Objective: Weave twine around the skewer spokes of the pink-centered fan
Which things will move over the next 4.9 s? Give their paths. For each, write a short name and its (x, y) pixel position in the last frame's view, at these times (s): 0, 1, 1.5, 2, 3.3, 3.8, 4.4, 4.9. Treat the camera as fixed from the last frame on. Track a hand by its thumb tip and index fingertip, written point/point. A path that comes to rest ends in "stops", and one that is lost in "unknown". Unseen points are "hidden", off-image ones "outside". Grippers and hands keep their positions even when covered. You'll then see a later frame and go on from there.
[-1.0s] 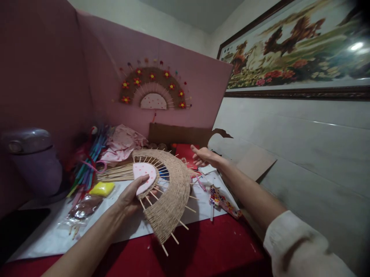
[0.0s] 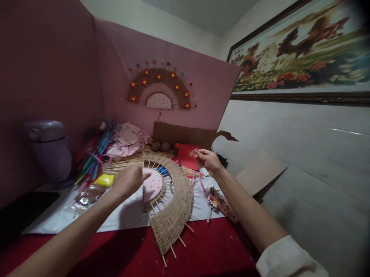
short piece of jute twine: (194, 155) (171, 154) (171, 156) (173, 159) (176, 167) (171, 171) (172, 176) (166, 174)
right hand: (195, 151)/(196, 153) (174, 157)/(174, 153) (180, 154)/(180, 158) (185, 160)/(189, 166) (186, 160)/(187, 165) (174, 172)/(176, 178) (176, 178)/(172, 181) (179, 181)/(179, 184)

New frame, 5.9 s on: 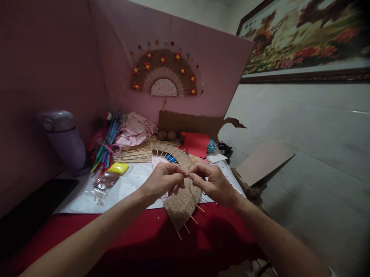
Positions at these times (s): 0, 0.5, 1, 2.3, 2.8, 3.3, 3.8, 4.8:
woven twine fan with pink center: (179, 177) (179, 177) (179, 177) (179, 177) (179, 178) (178, 163) (175, 131) (185, 147)
short piece of jute twine: (188, 175) (187, 174) (185, 175) (186, 182) (200, 198) (207, 199) hidden hidden
left hand: (187, 176)/(187, 179) (186, 175)/(185, 177) (184, 176)/(183, 179) (171, 188)/(162, 199) (161, 165)/(157, 163) (160, 158)/(158, 154) (172, 147)/(169, 142) (179, 154)/(179, 156)
right hand: (190, 175)/(191, 181) (191, 175)/(188, 178) (189, 176)/(186, 179) (198, 179)/(200, 185) (201, 196)/(203, 201) (209, 198)/(209, 204) (178, 172)/(177, 162) (193, 157)/(196, 154)

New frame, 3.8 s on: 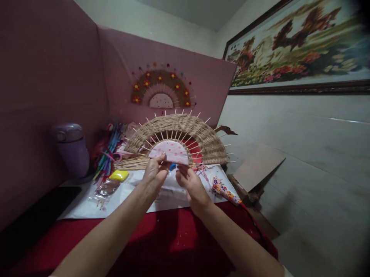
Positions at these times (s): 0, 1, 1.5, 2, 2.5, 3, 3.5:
woven twine fan with pink center: (172, 138) (183, 154) (182, 152) (180, 161) (181, 161) (183, 162) (186, 163)
short piece of jute twine: hidden hidden hidden (152, 151) (158, 141) (157, 140) (152, 145)
left hand: (170, 153)/(168, 149) (176, 158)/(176, 160) (148, 166)/(147, 169) (168, 137)/(161, 139) (158, 139)/(160, 140) (154, 137)/(159, 140) (161, 134)/(160, 137)
right hand: (175, 174)/(175, 166) (189, 162)/(191, 159) (195, 150)/(195, 150) (196, 157)/(195, 157) (197, 157)/(197, 158) (200, 156)/(199, 158) (202, 155)/(201, 156)

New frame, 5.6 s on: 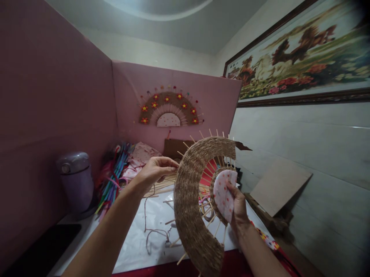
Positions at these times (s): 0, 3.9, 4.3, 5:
woven twine fan with pink center: (206, 189) hidden (215, 179) (217, 179)
short piece of jute twine: (151, 189) (183, 181) (183, 178) (188, 181)
left hand: (178, 169)/(179, 169) (183, 178)/(185, 181) (181, 179)/(183, 183) (184, 183)/(191, 181)

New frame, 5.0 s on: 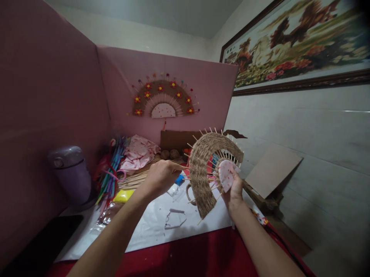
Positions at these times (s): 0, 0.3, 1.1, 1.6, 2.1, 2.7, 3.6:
woven twine fan with pink center: (213, 166) (212, 166) (215, 160) (218, 157) (222, 154) (223, 151) (223, 151)
short piece of jute twine: (183, 169) (183, 170) (178, 171) (176, 171) (174, 170) (171, 167) (171, 167)
left hand: (180, 171)/(186, 169) (181, 172)/(187, 172) (175, 173)/(175, 180) (172, 175)/(172, 182) (171, 174)/(173, 179) (168, 172)/(170, 177) (167, 171)/(170, 177)
right hand: (230, 166)/(224, 165) (231, 166)/(225, 165) (232, 164)/(227, 162) (233, 163)/(229, 163) (237, 164)/(233, 163) (234, 164)/(229, 161) (233, 165)/(229, 165)

